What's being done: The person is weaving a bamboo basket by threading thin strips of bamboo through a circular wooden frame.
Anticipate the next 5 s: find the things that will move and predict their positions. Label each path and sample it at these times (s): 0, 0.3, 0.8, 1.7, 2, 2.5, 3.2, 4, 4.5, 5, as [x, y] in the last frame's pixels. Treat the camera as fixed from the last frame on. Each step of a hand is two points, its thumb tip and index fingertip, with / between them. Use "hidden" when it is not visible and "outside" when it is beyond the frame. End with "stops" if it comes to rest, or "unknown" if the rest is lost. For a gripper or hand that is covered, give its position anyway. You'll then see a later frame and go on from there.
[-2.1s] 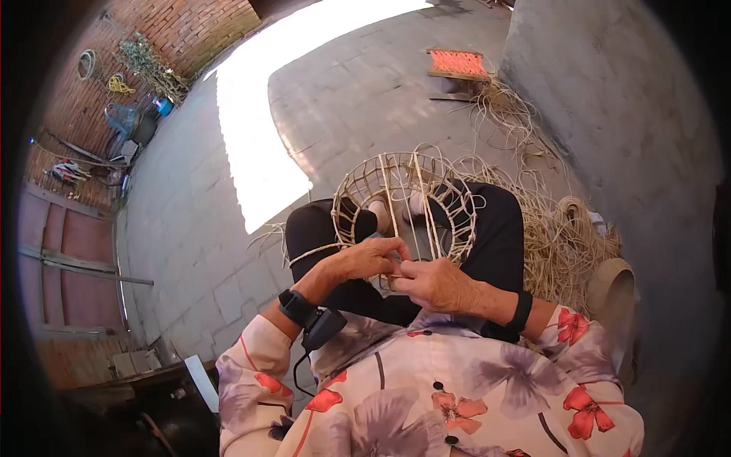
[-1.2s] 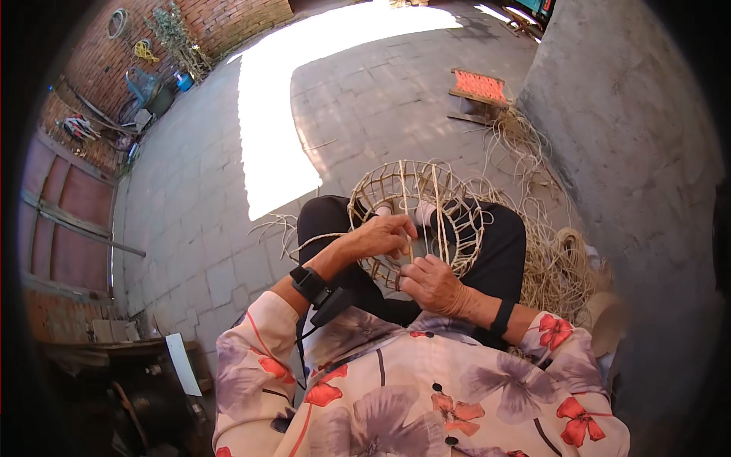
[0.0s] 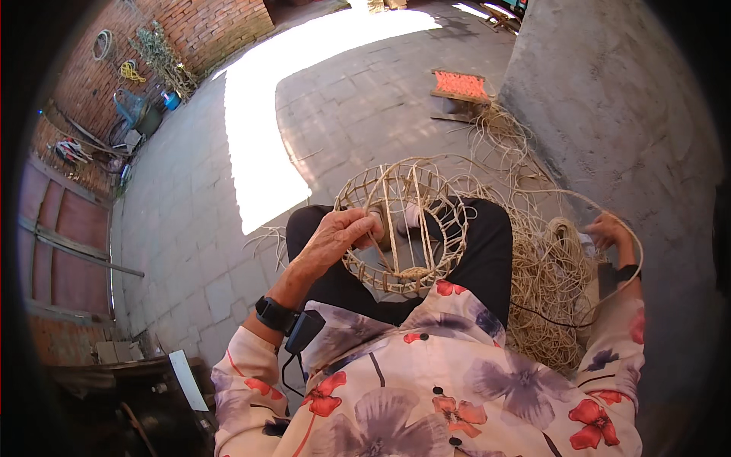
long thin weaving strip: [548, 191] [438, 239] [416, 193] [426, 272] [435, 301] [436, 293] [421, 290] [417, 241] [443, 256] [437, 261]
left hand: [372, 216]/[379, 235] [406, 221]/[403, 230] [378, 274]/[380, 272] [390, 278]/[394, 274] [391, 282]/[394, 277] [392, 287]/[394, 277] [413, 269]/[410, 268] [412, 272]/[410, 268] [421, 273]/[421, 270] [425, 279]/[418, 274]
right hand: [585, 230]/[592, 237] [454, 259]/[451, 261] [390, 245]/[395, 256] [400, 241]/[404, 242] [406, 256]/[403, 246] [438, 249]/[431, 245] [436, 313]/[443, 306] [431, 260]/[422, 268] [453, 248]/[455, 248] [445, 265]/[446, 261]

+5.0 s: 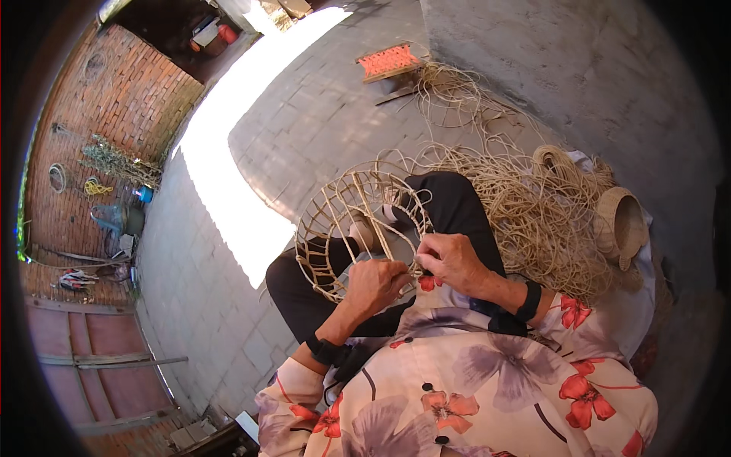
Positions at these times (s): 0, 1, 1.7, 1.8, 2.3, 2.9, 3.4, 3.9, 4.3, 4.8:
long thin weaving strip: [415, 257] [422, 283] [445, 248] [430, 249] [468, 221] [444, 212] [525, 210] [451, 207] [448, 214] [452, 256]
right hand: [422, 259]/[423, 254] [437, 292]/[452, 287] [472, 236]/[473, 226] [444, 257]/[436, 236] [401, 232]/[406, 226] [424, 280]/[429, 278] [652, 136]/[644, 157] [529, 186]/[530, 186] [421, 282]/[422, 274] [491, 248]/[498, 260]

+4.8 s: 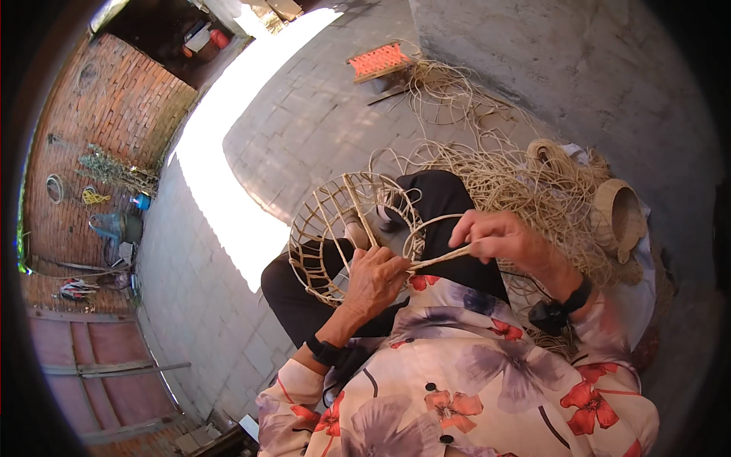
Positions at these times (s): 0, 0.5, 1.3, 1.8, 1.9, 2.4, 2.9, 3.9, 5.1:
long thin weaving strip: [443, 257] [409, 188] [391, 227] [390, 211] [367, 263] [336, 252] [352, 278] [314, 338] [346, 325]
left hand: [407, 274]/[405, 265] [393, 252]/[385, 251] [376, 251]/[391, 227] [370, 253]/[379, 238] [354, 263]/[363, 254] [331, 255]/[340, 248] [359, 264]/[351, 234] [248, 387]/[245, 396] [342, 296]/[340, 296]
right hand: [482, 248]/[490, 259] [616, 129]/[617, 130] [403, 280]/[399, 275] [409, 281]/[400, 274] [411, 277]/[401, 269] [390, 299]/[373, 283] [383, 297]/[377, 288] [385, 279]/[372, 282] [367, 295]/[367, 286]

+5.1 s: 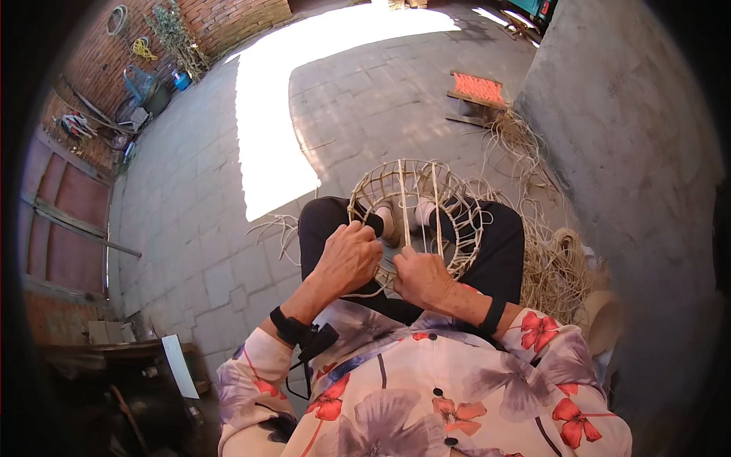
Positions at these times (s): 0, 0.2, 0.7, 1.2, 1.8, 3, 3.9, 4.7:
long thin weaving strip: [365, 295] [368, 297] [362, 296] [257, 268] [352, 335] [367, 297] [462, 175] [426, 212]
left hand: [380, 266]/[375, 265] [388, 263]/[388, 262] [392, 255]/[377, 251] [144, 247]/[143, 234] [392, 278]/[388, 274] [400, 250]/[403, 242] [362, 228]/[364, 224] [414, 266]/[409, 265]
right hand: [400, 276]/[404, 269] [400, 277]/[402, 271] [406, 268]/[403, 257] [375, 280]/[377, 285] [386, 328]/[387, 322] [427, 271]/[420, 276] [473, 214]/[467, 232] [412, 241]/[409, 233]

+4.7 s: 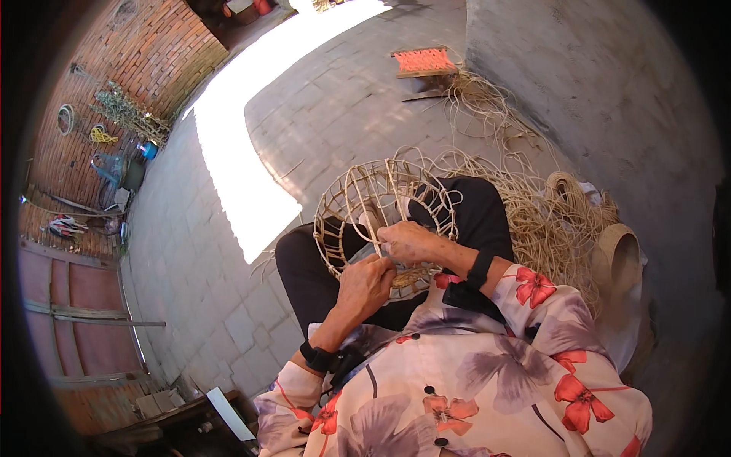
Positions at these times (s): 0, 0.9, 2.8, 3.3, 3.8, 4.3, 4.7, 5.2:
long thin weaving strip: [394, 211] [424, 167] [435, 220] [430, 217] [432, 215] [434, 212] [416, 219] [414, 187]
left hand: [392, 272]/[389, 272] [418, 259]/[417, 258] [423, 264]/[418, 258] [420, 254]/[408, 256] [423, 255]/[413, 254] [429, 266]/[425, 260] [380, 219]/[381, 217] [376, 161]/[375, 161]
right hand: [388, 245]/[384, 237] [445, 211]/[447, 200] [459, 239]/[454, 237] [444, 251]/[437, 251] [447, 249]/[441, 249] [423, 241]/[432, 252] [408, 199]/[409, 213] [407, 132]/[403, 145]

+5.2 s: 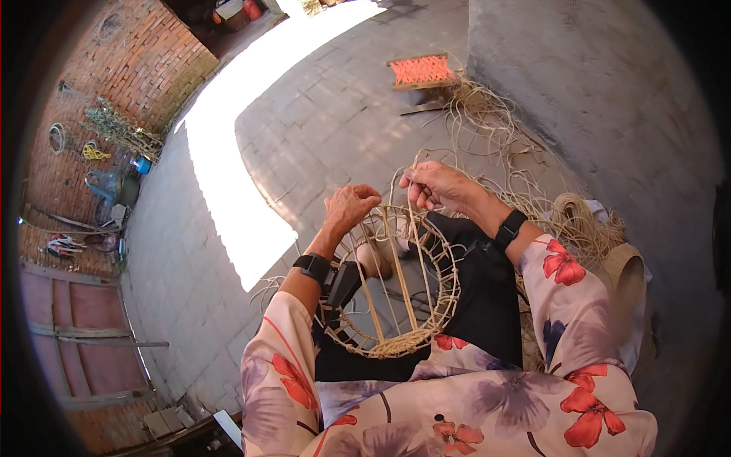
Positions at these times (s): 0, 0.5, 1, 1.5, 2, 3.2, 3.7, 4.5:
long thin weaving strip: [416, 234] [404, 223] [399, 227] [404, 235] [407, 246] [413, 265] [414, 268] [426, 308]
left hand: [374, 200]/[372, 199] [383, 204]/[380, 207] [375, 209]/[372, 211] [389, 208]/[387, 206] [390, 210]/[386, 213] [381, 205]/[378, 196] [426, 302]/[426, 297] [424, 315]/[434, 306]
right hand: [407, 171]/[404, 186] [394, 175]/[393, 189] [380, 188]/[383, 197] [386, 209]/[392, 210] [406, 221]/[404, 206] [423, 287]/[432, 285] [431, 309]/[431, 305] [441, 342]/[447, 338]

